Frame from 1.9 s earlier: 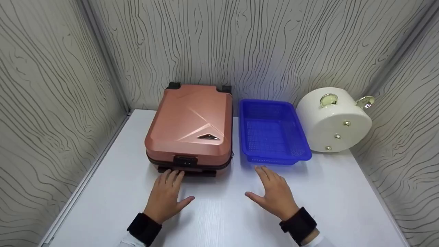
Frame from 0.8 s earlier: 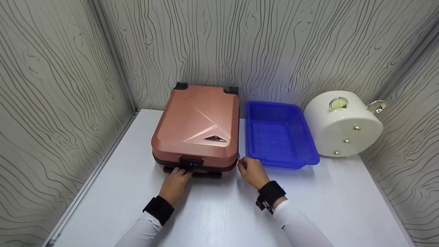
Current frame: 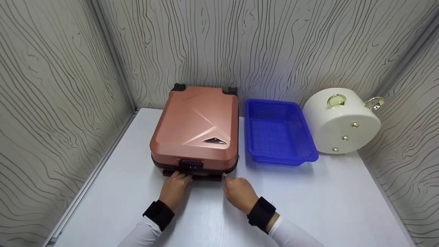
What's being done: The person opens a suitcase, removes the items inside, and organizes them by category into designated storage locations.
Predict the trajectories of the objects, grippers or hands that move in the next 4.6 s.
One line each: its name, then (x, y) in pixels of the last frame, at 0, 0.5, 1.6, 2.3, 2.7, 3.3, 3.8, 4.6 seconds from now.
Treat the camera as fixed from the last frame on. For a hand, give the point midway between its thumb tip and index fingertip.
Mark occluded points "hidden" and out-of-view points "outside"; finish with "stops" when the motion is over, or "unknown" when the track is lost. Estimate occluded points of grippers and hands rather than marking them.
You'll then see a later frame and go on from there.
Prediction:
left hand: (197, 183) (197, 188) (202, 188) (197, 191) (183, 192) (154, 189) (149, 175) (161, 143)
right hand: (233, 190) (211, 194) (203, 186) (210, 166) (211, 166) (212, 170) (212, 170) (229, 163)

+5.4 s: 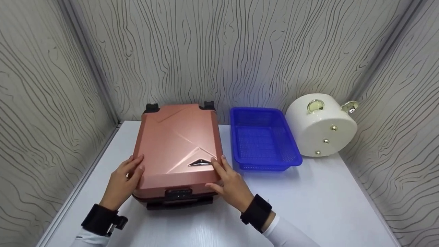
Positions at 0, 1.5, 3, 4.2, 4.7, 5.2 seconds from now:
rose-gold suitcase: (178, 154) (157, 160) (173, 150) (178, 151) stops
left hand: (149, 166) (137, 175) (166, 176) (150, 175) (153, 175) (153, 179)
right hand: (214, 176) (190, 175) (226, 159) (217, 195) (181, 205) (184, 197)

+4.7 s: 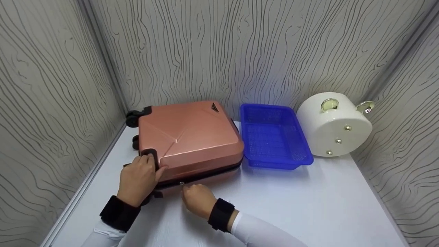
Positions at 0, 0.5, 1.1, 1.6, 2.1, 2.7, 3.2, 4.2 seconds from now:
left hand: (165, 167) (165, 172) (178, 201) (163, 206) (139, 196) (134, 176) (150, 171) (207, 192)
right hand: (190, 199) (194, 191) (204, 161) (204, 160) (204, 161) (204, 161) (221, 159) (234, 142)

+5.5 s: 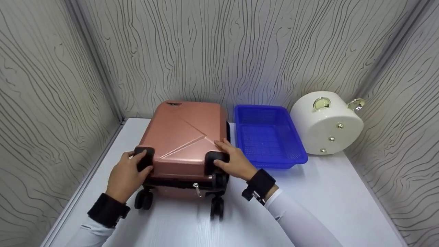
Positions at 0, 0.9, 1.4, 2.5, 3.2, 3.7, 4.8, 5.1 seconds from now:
left hand: (154, 165) (215, 201) (208, 200) (208, 196) (155, 204) (147, 196) (139, 156) (177, 167)
right hand: (220, 157) (225, 155) (225, 156) (225, 156) (225, 156) (225, 155) (230, 160) (227, 168)

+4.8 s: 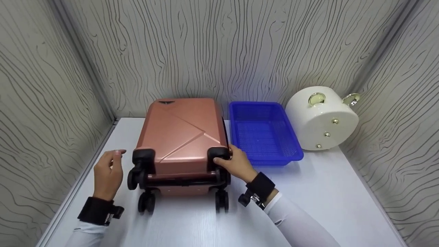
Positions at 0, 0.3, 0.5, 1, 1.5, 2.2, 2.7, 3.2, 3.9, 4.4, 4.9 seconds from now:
rose-gold suitcase: (182, 146) (183, 146) (182, 146) (179, 142) (175, 140) (157, 146) (159, 149) stops
blue plastic basket: (263, 133) (263, 133) (263, 133) (263, 133) (263, 133) (263, 133) (263, 133) (263, 133) (263, 133) (265, 135) (267, 141)
left hand: (130, 158) (170, 168) (183, 173) (185, 169) (150, 150) (81, 153) (85, 166) (102, 174) unknown
right hand: (225, 158) (222, 167) (224, 164) (219, 151) (221, 141) (217, 189) (223, 187) (225, 185) (241, 160) (251, 165) (252, 174)

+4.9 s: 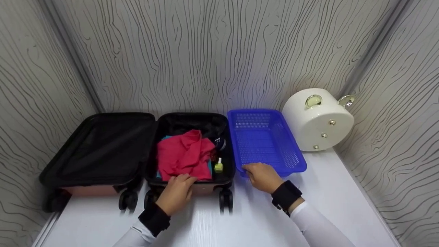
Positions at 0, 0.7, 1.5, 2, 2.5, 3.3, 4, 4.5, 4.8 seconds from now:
blue plastic basket: (265, 143) (270, 160) (275, 170) stops
left hand: (199, 189) (201, 188) (194, 165) (179, 156) (183, 157) (175, 148) (182, 150) unknown
right hand: (250, 177) (257, 203) (237, 172) (217, 155) (205, 163) (208, 156) (177, 164) (204, 154) (205, 157)

